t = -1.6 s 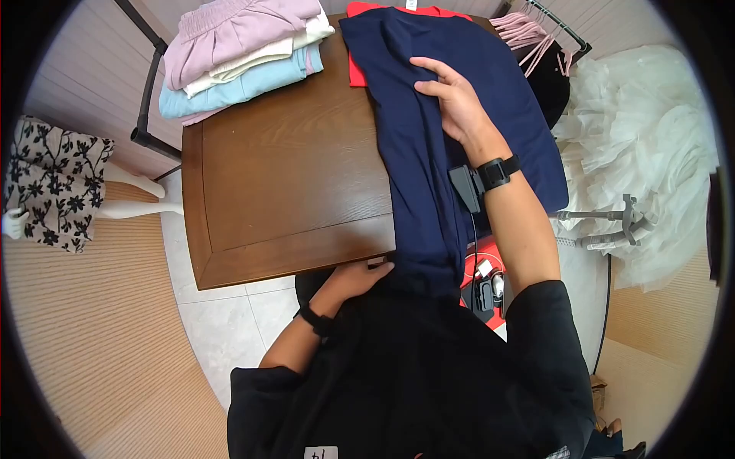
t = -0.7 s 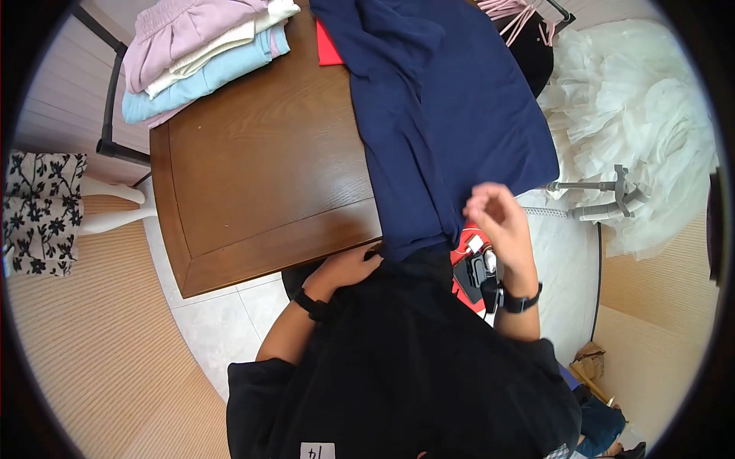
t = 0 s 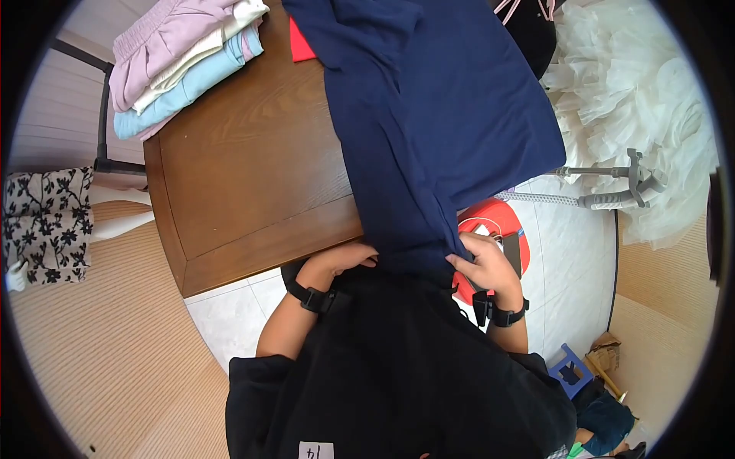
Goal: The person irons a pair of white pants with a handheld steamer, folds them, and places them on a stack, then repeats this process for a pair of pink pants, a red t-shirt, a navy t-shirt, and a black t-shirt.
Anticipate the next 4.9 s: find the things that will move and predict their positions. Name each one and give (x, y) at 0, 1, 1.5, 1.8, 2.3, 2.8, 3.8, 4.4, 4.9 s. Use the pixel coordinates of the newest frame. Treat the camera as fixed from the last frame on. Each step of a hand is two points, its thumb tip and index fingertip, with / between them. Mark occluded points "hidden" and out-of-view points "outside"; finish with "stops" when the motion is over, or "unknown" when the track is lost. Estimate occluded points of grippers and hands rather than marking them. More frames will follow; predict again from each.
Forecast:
navy t-shirt: (425, 126) (425, 126) (426, 127) (426, 123) (395, 122) (390, 119) (355, 97) (356, 111) (357, 116)
left hand: (377, 249)/(382, 245) (347, 222)/(373, 226) (389, 239)/(386, 221) (387, 252)/(383, 243) (302, 280)/(311, 270) (281, 281)/(283, 276) (268, 268)/(265, 267) (287, 304)/(280, 307) (268, 304)/(265, 305)
right hand: (450, 259)/(459, 253) (437, 255)/(442, 225) (440, 233)/(435, 228) (453, 248)/(455, 251) (530, 175)/(529, 164) (492, 33)/(492, 17) outside outside outside

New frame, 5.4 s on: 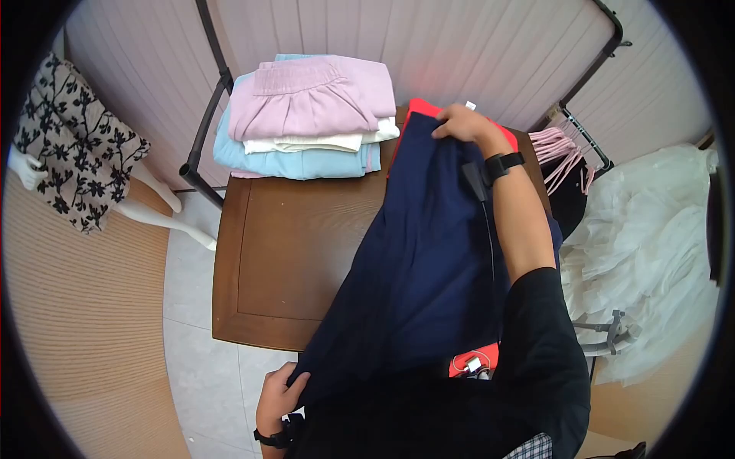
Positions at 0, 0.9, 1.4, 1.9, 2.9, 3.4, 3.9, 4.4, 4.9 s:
navy t-shirt: (425, 270) (441, 325) (428, 370) (416, 279) (424, 268) (427, 277) (430, 276) (434, 284) (412, 274)
left hand: (308, 374)/(304, 372) (226, 384)/(216, 378) (48, 250)/(53, 241) (230, 186)/(232, 178) (284, 249)/(283, 237) (249, 180)/(251, 181) (288, 268)/(282, 227) (269, 301)/(265, 260) (250, 209)/(251, 202)
right hand: (438, 139)/(437, 128) (631, 139)/(626, 123) (708, 224)/(706, 208) (601, 190)/(598, 182) (521, 232)/(525, 220) (557, 228)/(553, 211) (534, 293)/(539, 270) (548, 291)/(549, 275) (546, 202)/(548, 195)

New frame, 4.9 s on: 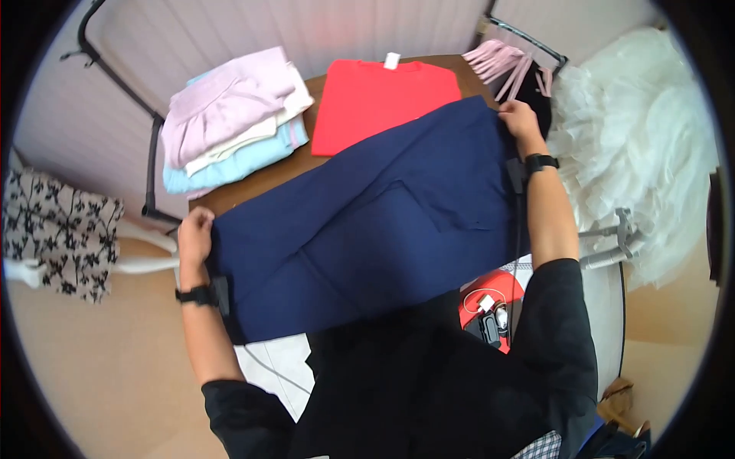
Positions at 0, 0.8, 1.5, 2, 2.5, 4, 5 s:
navy t-shirt: (373, 229) (328, 255) (325, 243) (336, 243) (342, 242) (345, 240) (349, 240)
left hand: (210, 221)/(209, 215) (184, 227)/(180, 226) (157, 189)/(156, 185) (195, 228)/(185, 200) (195, 212)/(193, 194) (203, 283)/(203, 290) (210, 307)/(210, 311)
right hand: (500, 114)/(500, 107) (479, 136)/(478, 125) (497, 93)/(491, 80) (484, 188)/(475, 177) (489, 176)/(487, 173) (512, 156)/(517, 156) (511, 148)/(513, 143)

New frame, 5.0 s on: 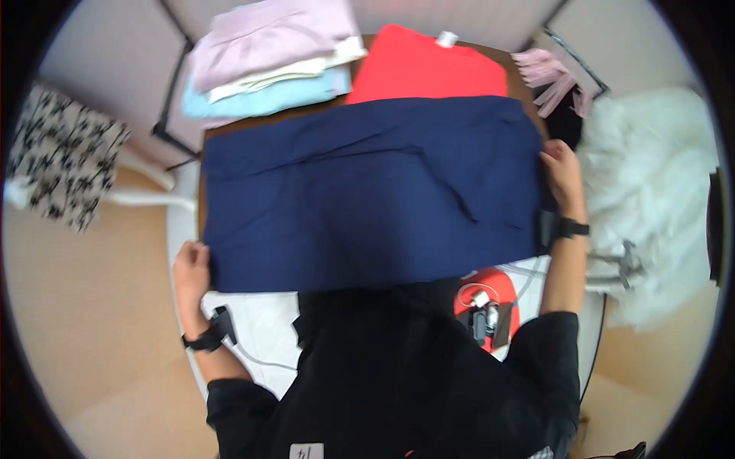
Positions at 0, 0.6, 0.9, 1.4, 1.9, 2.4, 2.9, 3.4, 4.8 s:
navy t-shirt: (373, 201) (383, 201) (373, 200) (370, 204) (380, 200) (396, 192) (386, 189) (383, 198) (425, 181)
left hand: (204, 248)/(203, 253) (206, 172)/(201, 162) (201, 170)/(201, 162) (190, 174)/(190, 170) (205, 190)/(199, 174) (258, 165)/(250, 134) (269, 170)/(252, 130) (266, 165)/(270, 146) (346, 166)/(344, 127)
right hand: (544, 154)/(546, 149) (529, 140)/(539, 133) (531, 142)/(536, 138) (542, 139)/(546, 136) (517, 137)/(525, 129) (517, 114)/(522, 101) (518, 100)/(524, 91) (482, 190)/(478, 168) (537, 118)/(541, 117)

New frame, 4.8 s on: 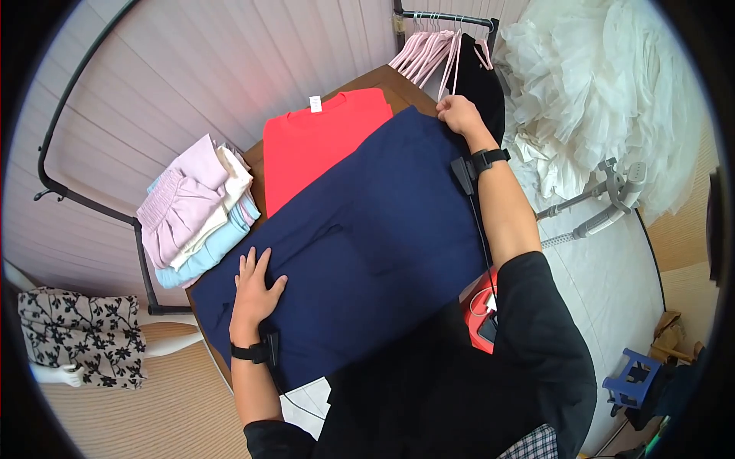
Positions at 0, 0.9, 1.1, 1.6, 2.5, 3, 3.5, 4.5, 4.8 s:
navy t-shirt: (356, 252) (364, 244) (346, 262) (321, 285) (330, 274) (336, 269) (335, 251) (340, 265) (350, 259)
left hand: (284, 280)/(268, 249) (293, 188)/(285, 191) (291, 231)/(280, 208) (215, 320)/(203, 312) (235, 292)/(228, 281) (387, 259)/(384, 253) (385, 257)/(386, 251) (349, 204)/(346, 200) (333, 189)/(325, 174)
right hand: (438, 113)/(441, 107) (407, 111)/(406, 102) (408, 112)/(405, 101) (408, 111)/(404, 97) (429, 133)/(425, 116) (467, 226)/(456, 199) (460, 163)/(458, 148) (448, 141)/(440, 140) (419, 132)/(426, 122)

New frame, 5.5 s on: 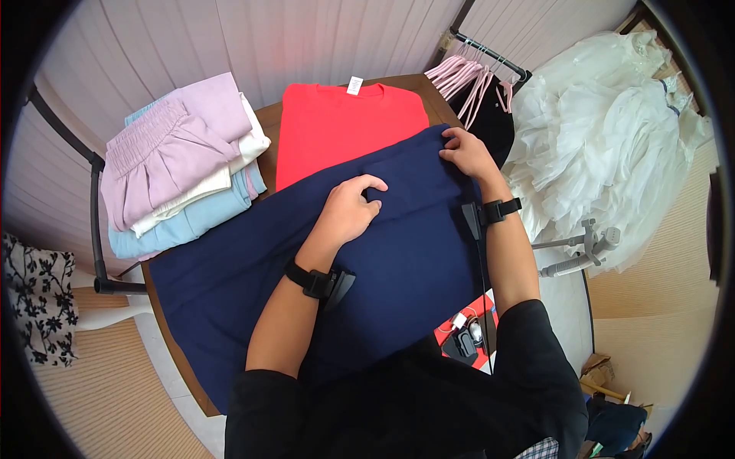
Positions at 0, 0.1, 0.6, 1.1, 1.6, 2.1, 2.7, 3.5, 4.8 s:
navy t-shirt: (356, 262) (355, 261) (354, 261) (349, 266) (350, 264) (356, 256) (336, 273) (366, 267) (404, 295)
left hand: (375, 206)/(380, 193) (376, 208)/(381, 193) (372, 203)/(374, 180) (325, 182)/(312, 162) (303, 179)/(293, 173) (296, 208)/(295, 179) (209, 295)/(187, 267) (293, 428)/(292, 411) (274, 446)/(281, 439)
right hand: (445, 154)/(446, 137) (443, 154)/(443, 139) (448, 140)/(451, 127) (439, 138)/(441, 118) (451, 121)/(456, 115) (461, 130)/(464, 105) (462, 280)/(461, 252) (512, 283)/(522, 263) (564, 283)/(553, 283)

